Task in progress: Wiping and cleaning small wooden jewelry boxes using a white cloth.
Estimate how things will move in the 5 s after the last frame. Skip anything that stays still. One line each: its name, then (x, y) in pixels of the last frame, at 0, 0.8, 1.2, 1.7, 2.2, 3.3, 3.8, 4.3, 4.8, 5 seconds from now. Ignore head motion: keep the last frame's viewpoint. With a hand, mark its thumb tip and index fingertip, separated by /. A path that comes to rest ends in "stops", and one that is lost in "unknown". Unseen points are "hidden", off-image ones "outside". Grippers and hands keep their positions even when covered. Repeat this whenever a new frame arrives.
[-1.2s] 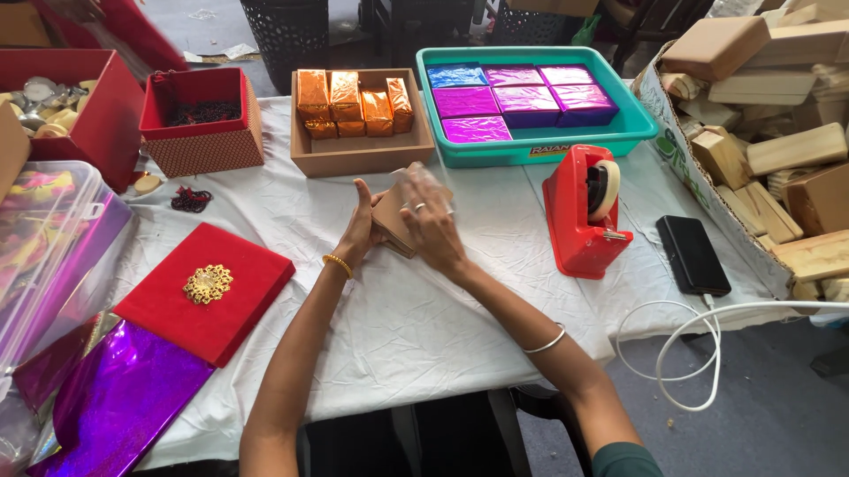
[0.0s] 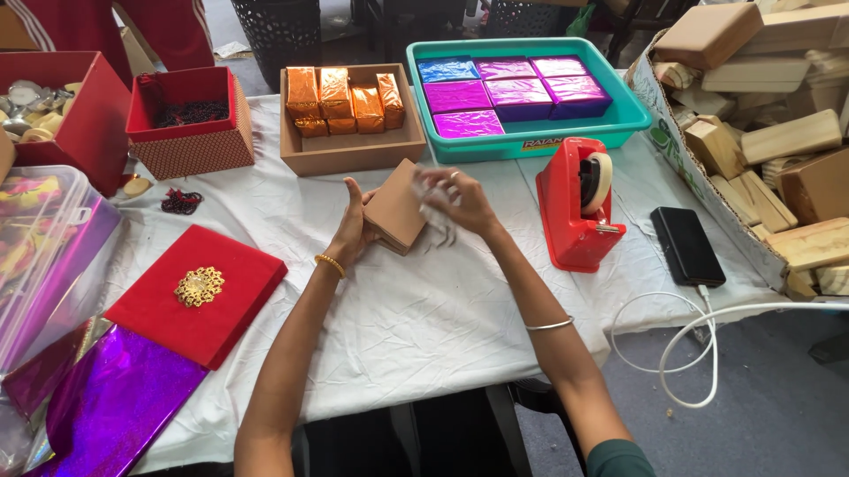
white cloth: (435, 205) (393, 213) (412, 198) (411, 184) (409, 183) (409, 178) (389, 188) (408, 183) (404, 194) (387, 200)
right hand: (421, 207)/(419, 192) (387, 217)/(368, 204) (393, 209)/(392, 182) (416, 189)/(415, 169) (409, 190)/(408, 167) (386, 219)/(416, 170) (393, 204)/(385, 176) (374, 231)/(393, 180) (406, 196)/(402, 169) (394, 213)/(379, 192)

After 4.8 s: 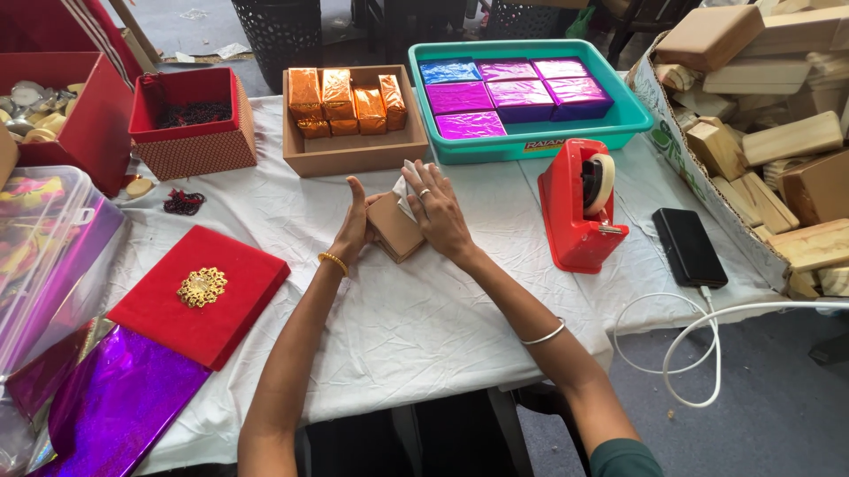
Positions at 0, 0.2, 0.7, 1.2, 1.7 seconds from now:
white cloth: (407, 193) (390, 200) (411, 183) (384, 209) (405, 189)
right hand: (409, 196)/(405, 168) (397, 213)/(382, 191) (415, 194)/(414, 163) (380, 225)/(370, 191) (399, 211)/(400, 179)

